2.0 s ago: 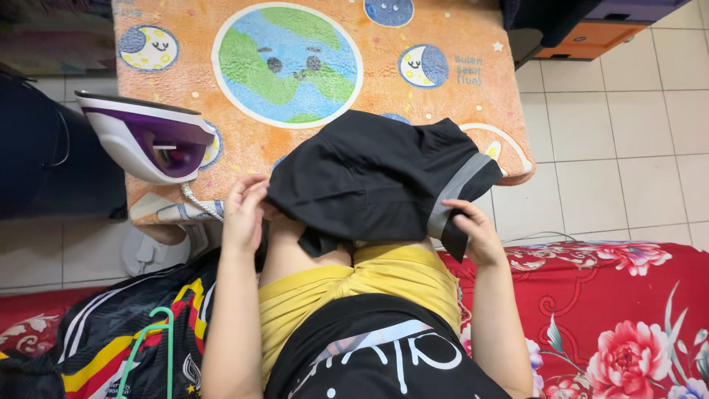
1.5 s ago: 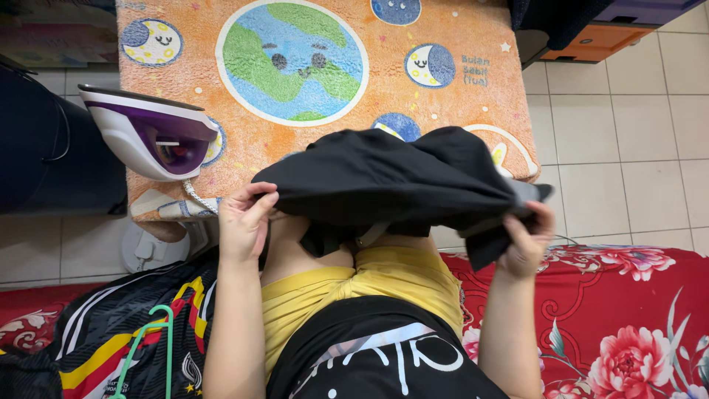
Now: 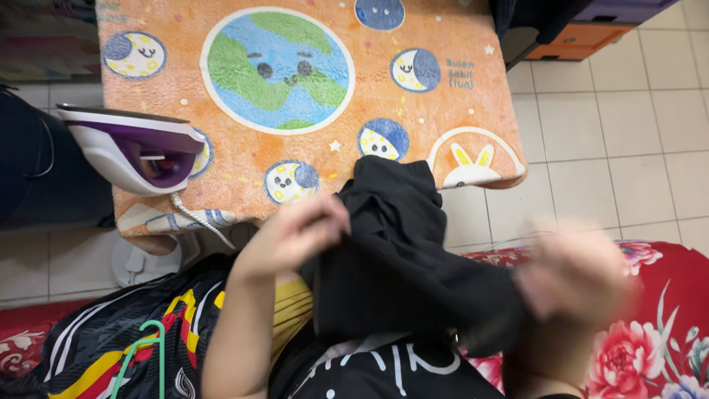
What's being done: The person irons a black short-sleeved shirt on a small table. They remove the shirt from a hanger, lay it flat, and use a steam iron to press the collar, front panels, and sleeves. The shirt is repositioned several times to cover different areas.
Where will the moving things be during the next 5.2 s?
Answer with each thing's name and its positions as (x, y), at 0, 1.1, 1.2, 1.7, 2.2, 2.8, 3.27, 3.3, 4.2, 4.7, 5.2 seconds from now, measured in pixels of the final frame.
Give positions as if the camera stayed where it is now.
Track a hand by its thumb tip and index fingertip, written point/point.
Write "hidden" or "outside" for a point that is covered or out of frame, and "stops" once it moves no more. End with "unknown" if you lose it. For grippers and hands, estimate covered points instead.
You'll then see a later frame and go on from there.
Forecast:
black short-sleeved shirt with grey trim: (404, 266) (389, 251) (391, 247) (379, 249) (370, 160) (365, 151) (372, 149) (373, 149) (372, 149) (374, 159) (374, 159)
left hand: (333, 233)/(336, 231) (366, 223)/(361, 215) (359, 217)/(354, 211) (254, 224)/(236, 217) (257, 65)/(249, 66) (278, 71)/(255, 50) (278, 108)/(270, 91) (279, 106)/(271, 89) (309, 79)/(298, 48) (284, 102)/(260, 75) (200, 215)/(155, 234)
right hand: (494, 230)/(508, 225) (406, 190)/(411, 183) (421, 186)/(425, 184) (490, 248)/(484, 238) (440, 68)/(440, 69) (376, 67)/(379, 52) (302, 122)/(301, 79) (301, 124)/(301, 79) (298, 119)/(307, 59) (309, 153)/(317, 96) (311, 195)/(303, 155)

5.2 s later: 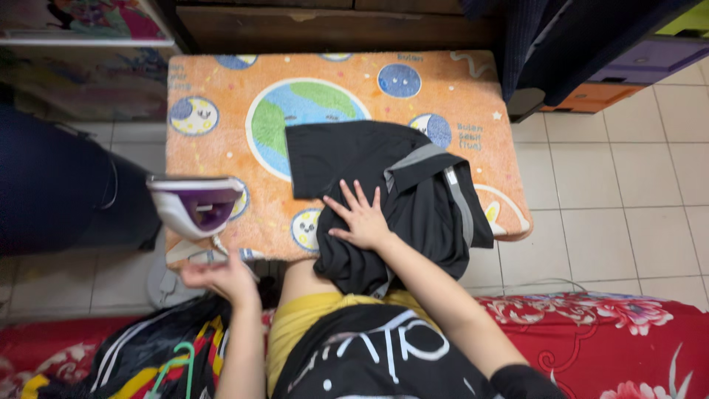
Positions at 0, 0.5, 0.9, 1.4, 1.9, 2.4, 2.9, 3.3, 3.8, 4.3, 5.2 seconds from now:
purple and white steam iron: (196, 204) (249, 158) (317, 161) (312, 149) (309, 157) (315, 151) (317, 156) (323, 155) (329, 136) (298, 141) (282, 139)
left hand: (233, 247)/(194, 263) (258, 179)/(239, 170) (338, 157)/(319, 146) (342, 143)/(316, 131) (341, 153)/(314, 140) (344, 148)/(319, 138) (346, 150)/(322, 137) (340, 148)/(325, 140) (346, 129)/(332, 121) (316, 134)/(299, 126) (306, 135)/(282, 126)
right hand: (330, 234)/(325, 197) (331, 239)/(326, 203) (333, 237)/(328, 200) (354, 238)/(339, 209) (361, 205)/(356, 187) (422, 315)/(376, 287) (367, 212)/(371, 174) (357, 200)/(373, 141) stops

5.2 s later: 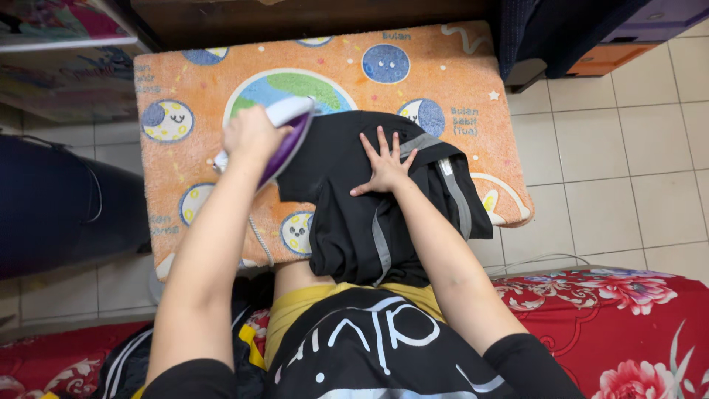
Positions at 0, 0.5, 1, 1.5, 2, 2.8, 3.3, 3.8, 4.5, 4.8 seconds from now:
purple and white steam iron: (267, 139) (279, 148) (280, 144) (296, 159) (318, 131) (277, 166) (255, 149) (291, 148) (312, 127) (307, 153)
left hand: (293, 132)/(266, 124) (297, 139)/(275, 133) (301, 145)/(277, 133) (319, 159)/(299, 149) (338, 125)/(323, 116) (289, 153)/(268, 148) (269, 134)/(247, 133) (310, 146)/(293, 136) (327, 122)/(317, 115) (327, 149)/(310, 141)

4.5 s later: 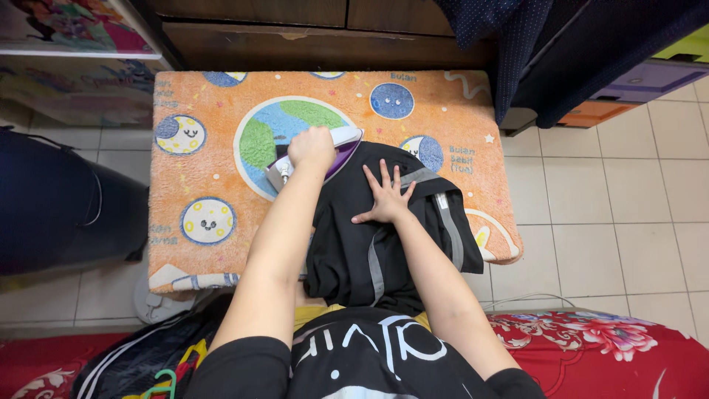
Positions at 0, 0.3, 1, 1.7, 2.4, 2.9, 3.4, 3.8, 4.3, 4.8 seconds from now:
purple and white steam iron: (317, 155) (311, 179) (322, 163) (270, 167) (262, 165) (322, 163) (318, 174) (303, 172) (281, 151) (317, 168)
left hand: (331, 152)/(322, 145) (330, 177)/(314, 169) (337, 153)/(328, 149) (284, 156)/(268, 152) (284, 157)/(261, 151) (339, 161)/(326, 151) (336, 169)/(322, 161) (311, 159)/(305, 157) (302, 151)/(280, 142) (334, 172)/(320, 161)

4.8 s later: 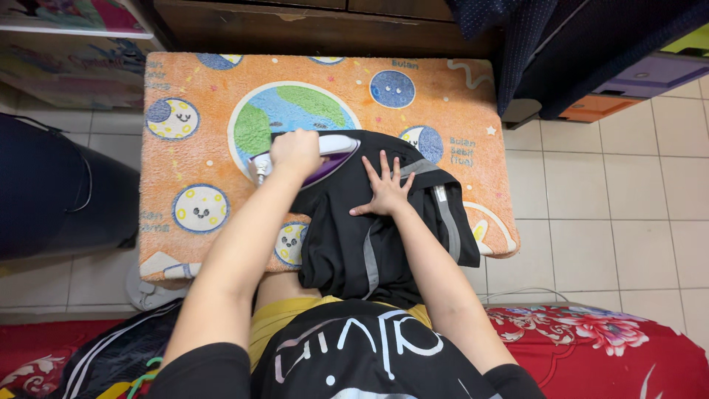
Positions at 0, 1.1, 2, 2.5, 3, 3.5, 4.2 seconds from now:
purple and white steam iron: (307, 156) (301, 174) (280, 154) (252, 148) (281, 193) (288, 151) (314, 156)
left hand: (325, 162)/(310, 150) (317, 165)/(303, 160) (288, 141)/(282, 138) (272, 141)/(249, 134) (300, 191)/(284, 180) (308, 146)/(290, 139) (332, 149)/(318, 144)

